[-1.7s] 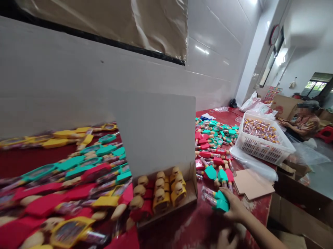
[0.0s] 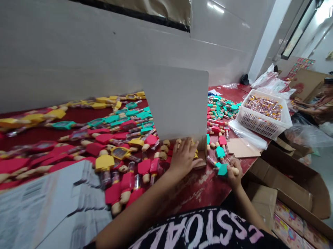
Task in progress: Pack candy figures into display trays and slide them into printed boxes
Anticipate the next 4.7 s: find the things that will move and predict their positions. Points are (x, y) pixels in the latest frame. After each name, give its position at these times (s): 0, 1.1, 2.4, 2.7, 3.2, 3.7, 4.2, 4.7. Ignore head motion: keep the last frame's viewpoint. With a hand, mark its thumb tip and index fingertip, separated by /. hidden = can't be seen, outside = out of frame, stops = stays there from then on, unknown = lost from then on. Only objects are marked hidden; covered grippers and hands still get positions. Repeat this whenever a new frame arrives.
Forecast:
teal candy figure toy: (222, 167) (199, 151) (199, 141) (198, 142) stops
teal candy figure toy: (222, 172) (198, 155) hidden (214, 163) (214, 163) (214, 163) (214, 163) (218, 169)
left hand: (199, 158)/(197, 146) (195, 153)/(195, 147) (194, 153)/(194, 146) (195, 153)/(194, 148) (194, 151)/(195, 142) (195, 150)/(199, 138) stops
right hand: (229, 165)/(231, 170) (199, 150)/(202, 151) (198, 140)/(202, 140) (197, 142)/(200, 141) (196, 139)/(199, 137) (200, 135)/(196, 135) (210, 141)/(212, 139) (227, 178)/(228, 179)

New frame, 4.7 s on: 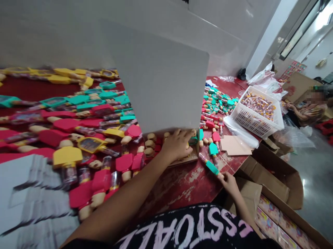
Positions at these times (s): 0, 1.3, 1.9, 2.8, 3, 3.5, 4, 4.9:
teal candy figure toy: (212, 168) (196, 151) (195, 142) (195, 151) (194, 142) (194, 140) (192, 143) (192, 143)
teal candy figure toy: (213, 149) (213, 149) (213, 149) (213, 149) (213, 149) (213, 149) (209, 149) (200, 148)
right hand: (219, 176)/(220, 177) (199, 146)/(202, 150) (196, 140)/(196, 141) (196, 152)/(195, 148) (194, 142)/(194, 141) (196, 136)/(197, 132) (213, 155)/(211, 150) (199, 144)/(200, 147)

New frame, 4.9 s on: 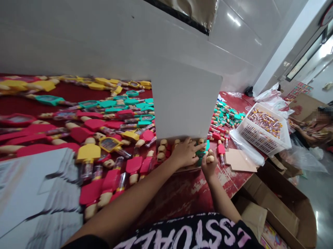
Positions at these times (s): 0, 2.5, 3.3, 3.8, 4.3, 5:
printed cardboard display box with lid: (180, 144) (222, 181) (195, 178) (190, 185) (191, 182) (190, 181)
right hand: (206, 155)/(207, 158) (227, 180)/(214, 162) (206, 198)/(207, 179) (205, 217)/(212, 180) (208, 216)/(209, 184) (204, 213)/(208, 182)

